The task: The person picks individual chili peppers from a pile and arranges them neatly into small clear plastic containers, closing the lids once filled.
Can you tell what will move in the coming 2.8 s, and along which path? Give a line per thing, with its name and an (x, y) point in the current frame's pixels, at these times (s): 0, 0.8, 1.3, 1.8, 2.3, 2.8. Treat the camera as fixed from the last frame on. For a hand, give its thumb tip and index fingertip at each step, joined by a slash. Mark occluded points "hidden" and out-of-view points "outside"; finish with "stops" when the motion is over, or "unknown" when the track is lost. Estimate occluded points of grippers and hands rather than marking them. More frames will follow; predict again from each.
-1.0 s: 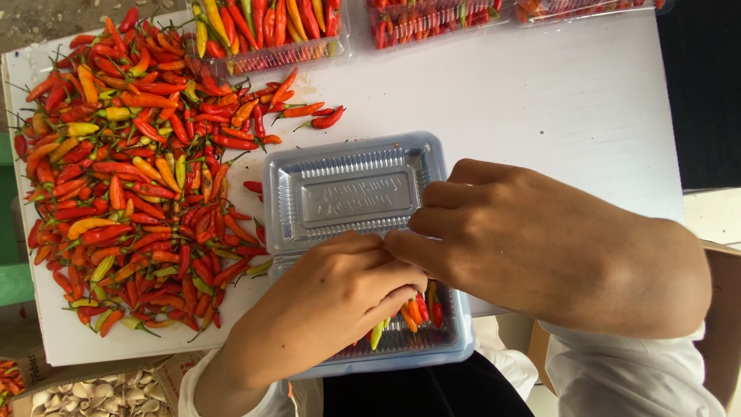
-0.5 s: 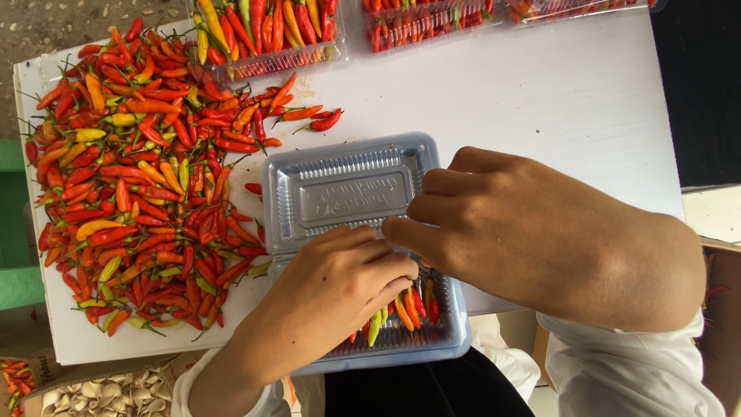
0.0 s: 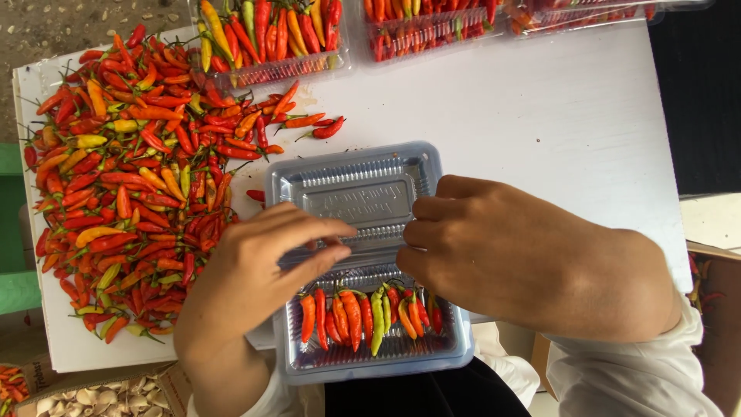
red chili pepper: (329, 129) (329, 129) (329, 129) (310, 121) (291, 113) (271, 105)
left hand: (347, 260)/(351, 236) (229, 154)/(228, 137) (259, 167)/(244, 143) (260, 165)/(259, 152) (260, 169)/(266, 156) (251, 174)/(263, 161)
right hand: (434, 260)/(439, 268) (365, 203)/(350, 174) (332, 146)/(319, 136) (287, 136)/(289, 129) (294, 122)/(287, 120) (291, 125)/(307, 123)

